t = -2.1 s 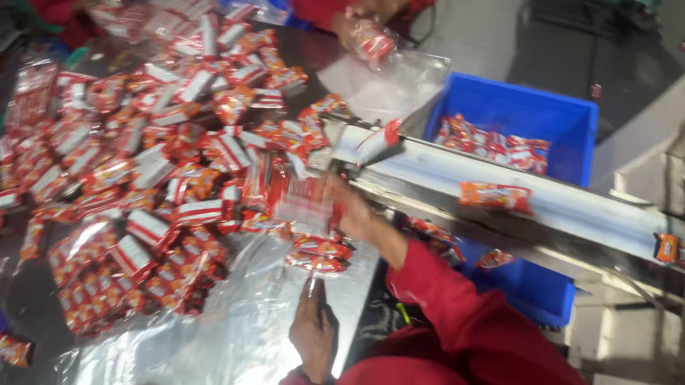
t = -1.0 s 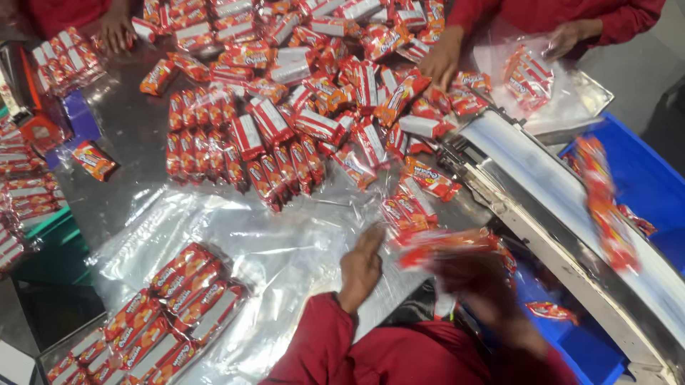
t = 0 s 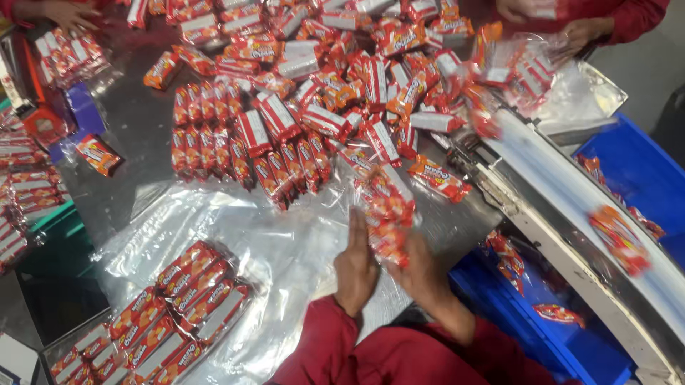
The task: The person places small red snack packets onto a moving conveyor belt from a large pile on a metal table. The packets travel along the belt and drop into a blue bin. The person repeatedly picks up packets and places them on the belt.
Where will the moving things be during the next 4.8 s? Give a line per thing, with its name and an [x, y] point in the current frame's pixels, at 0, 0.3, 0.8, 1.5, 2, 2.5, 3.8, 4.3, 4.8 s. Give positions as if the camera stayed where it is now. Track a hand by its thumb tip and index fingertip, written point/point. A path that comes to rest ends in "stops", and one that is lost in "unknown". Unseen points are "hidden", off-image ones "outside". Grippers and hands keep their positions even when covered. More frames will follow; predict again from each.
clear plastic bag: [382, 205] [367, 218] [342, 218] [348, 210] [361, 217] [357, 220] [367, 217] [354, 221] [358, 221]
bunch of red snack packets: [387, 237] [361, 236] [346, 220] [346, 220] [346, 220] [346, 220] hidden hidden hidden
bunch of red snack packets: hidden hidden hidden [564, 180] [496, 179] [376, 227] [380, 208] [380, 208] hidden
bunch of red snack packets: hidden hidden hidden hidden hidden hidden [411, 256] [381, 258] [362, 242]
left hand: [372, 254]/[362, 214] [371, 271]/[380, 230] [362, 275]/[365, 240] [374, 260]/[371, 219] [378, 272]/[383, 233] [396, 288]/[416, 250] [379, 289]/[378, 242] [371, 275]/[376, 237] [385, 289]/[393, 248]
right hand: [386, 263]/[399, 229] [386, 276]/[387, 239] [382, 283]/[371, 258] [554, 205]/[571, 187] [496, 216]/[505, 173] [392, 254]/[401, 213] [404, 260]/[417, 231] [385, 278]/[389, 246] [390, 255]/[396, 246]

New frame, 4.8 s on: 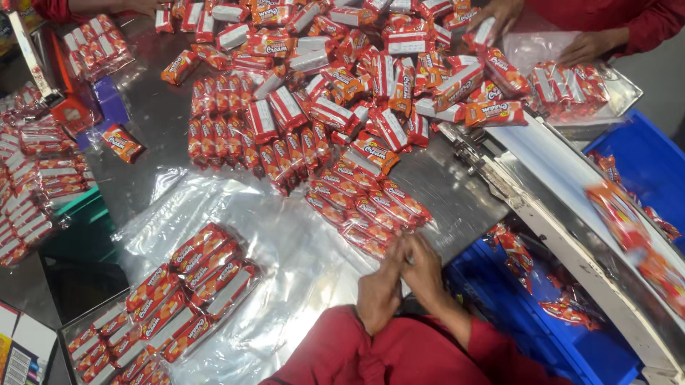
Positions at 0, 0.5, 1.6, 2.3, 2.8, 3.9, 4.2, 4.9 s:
clear plastic bag: [366, 211] [246, 154] [176, 80] stops
bunch of red snack packets: hidden hidden hidden [509, 108] [533, 137] [381, 157] [400, 208] [413, 173]
left hand: [390, 280]/[399, 239] [324, 213]/[331, 192] [367, 264]/[355, 255] [351, 269]/[350, 263] [353, 268]/[346, 265] [361, 262]/[356, 266] [371, 259]/[368, 260] [365, 256]/[362, 255]
right hand: [397, 248]/[403, 239] [289, 173]/[272, 134] [446, 127]/[496, 73] [499, 131]/[505, 101] [501, 176]/[528, 142] [385, 193]/[381, 153] [399, 253]/[407, 204] [408, 200]/[425, 164]

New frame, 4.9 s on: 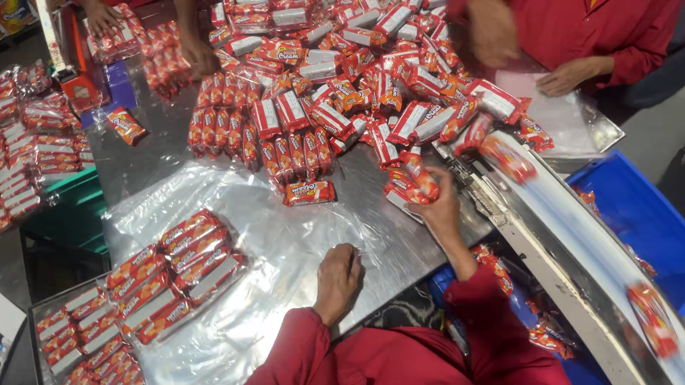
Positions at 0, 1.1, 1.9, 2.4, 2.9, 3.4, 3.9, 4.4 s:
clear plastic bag: [337, 246] [334, 254] [417, 225] [423, 214] [429, 220] [432, 199] [437, 206] [430, 224]
bunch of red snack packets: [412, 184] [376, 244] [438, 202] stops
bunch of red snack packets: hidden hidden hidden [556, 158] [444, 263] [547, 69] [637, 130] [394, 80]
left hand: [357, 261]/[354, 259] [328, 256]/[325, 236] [386, 272]/[396, 241] [396, 268]/[399, 244] [398, 265]/[399, 230] [394, 261]/[402, 223] [399, 264]/[420, 231] [396, 271]/[413, 240]
right hand: [403, 212]/[423, 179] [385, 252]/[386, 224] [432, 276]/[445, 244] [530, 182]/[547, 165] [472, 263]/[447, 238] [559, 98]/[550, 74] outside/[648, 109] [450, 62]/[444, 66]

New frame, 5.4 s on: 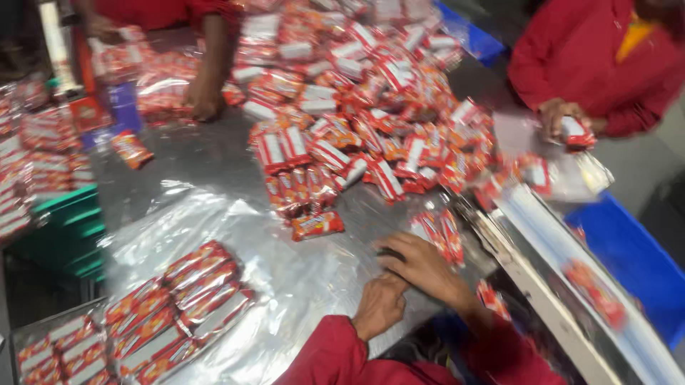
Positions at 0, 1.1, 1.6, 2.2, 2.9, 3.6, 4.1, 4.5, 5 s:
clear plastic bag: [433, 241] [460, 256] [463, 249] [391, 241] [387, 246] [408, 240] [404, 241] stops
bunch of red snack packets: hidden [607, 194] [507, 285] [413, 239] [453, 236] stops
bunch of red snack packets: hidden hidden hidden hidden hidden [455, 265] [475, 291] [670, 252] [612, 227]
left hand: [398, 299]/[412, 277] [424, 312]/[446, 280] [432, 298]/[445, 263] [422, 311]/[447, 272] [384, 301]/[406, 274] [416, 306]/[434, 304] [410, 299]/[416, 275] [408, 320]/[418, 284] [401, 321]/[422, 286]
right hand: [388, 254]/[382, 238] [540, 220]/[558, 201] [466, 302]/[460, 288] [408, 276]/[406, 255] [452, 309]/[454, 290] [452, 243]/[447, 208] [478, 308]/[472, 278] [612, 251]/[652, 255] [559, 252]/[592, 224]

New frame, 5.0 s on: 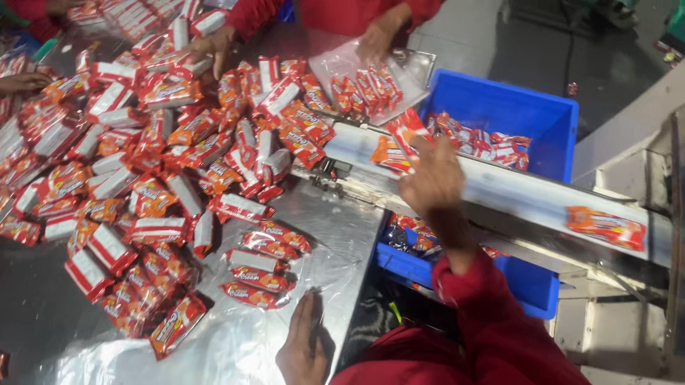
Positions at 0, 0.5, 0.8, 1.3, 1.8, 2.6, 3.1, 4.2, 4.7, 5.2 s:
clear plastic bag: [273, 267] [274, 257] [277, 264] [255, 260] [261, 253] [235, 273] [65, 299] [54, 303] stops
clear plastic bag: hidden hidden hidden hidden hidden hidden hidden [231, 346] [237, 335] [245, 343]
bunch of red snack packets: [405, 139] [335, 300] [300, 267] [285, 256] [285, 256] hidden hidden hidden hidden hidden
bunch of red snack packets: hidden hidden hidden [321, 140] [327, 227] [245, 290] hidden hidden hidden hidden
bunch of red snack packets: hidden hidden hidden hidden hidden hidden hidden hidden [368, 134] [336, 179]
left hand: [315, 336]/[309, 294] [330, 312]/[296, 277] [335, 306]/[324, 269] [311, 295]/[303, 285] [305, 301]/[284, 279] [262, 327]/[250, 287] [95, 323]/[71, 306] [288, 346]/[274, 336] [290, 347]/[284, 342] [300, 325]/[285, 325]
right hand: [399, 175]/[401, 137] [359, 307]/[338, 273] [320, 265]/[321, 232] [333, 153]/[327, 129] [332, 228]/[325, 208] [270, 304]/[269, 278] [174, 335]/[142, 307] [326, 186]/[325, 144] [380, 165]/[377, 132] [350, 202]/[349, 164]

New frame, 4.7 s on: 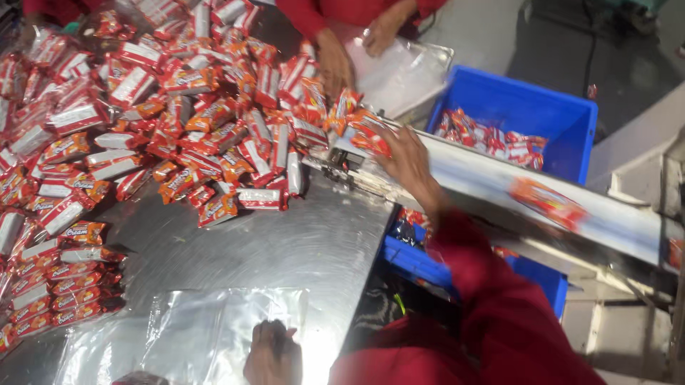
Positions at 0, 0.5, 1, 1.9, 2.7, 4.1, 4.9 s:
clear plastic bag: [236, 329] [242, 339] [238, 345] [210, 341] [299, 255] [296, 252] [253, 273]
bunch of red snack packets: [369, 137] [306, 199] [204, 326] [182, 384] [283, 262] [249, 247] [249, 247]
bunch of red snack packets: hidden hidden hidden hidden hidden [299, 295] [235, 284]
left hand: [287, 344]/[282, 338] [297, 323]/[282, 322] [270, 342]/[269, 338] [237, 346]/[209, 322] [320, 292]/[319, 270] [325, 304]/[306, 263] [305, 277]/[295, 250]
right hand: [381, 168]/[379, 135] [349, 204]/[349, 166] [320, 281]/[292, 256] [305, 319]/[298, 288] [334, 274]/[327, 237] [337, 296]/[328, 253] [403, 173]/[399, 147]

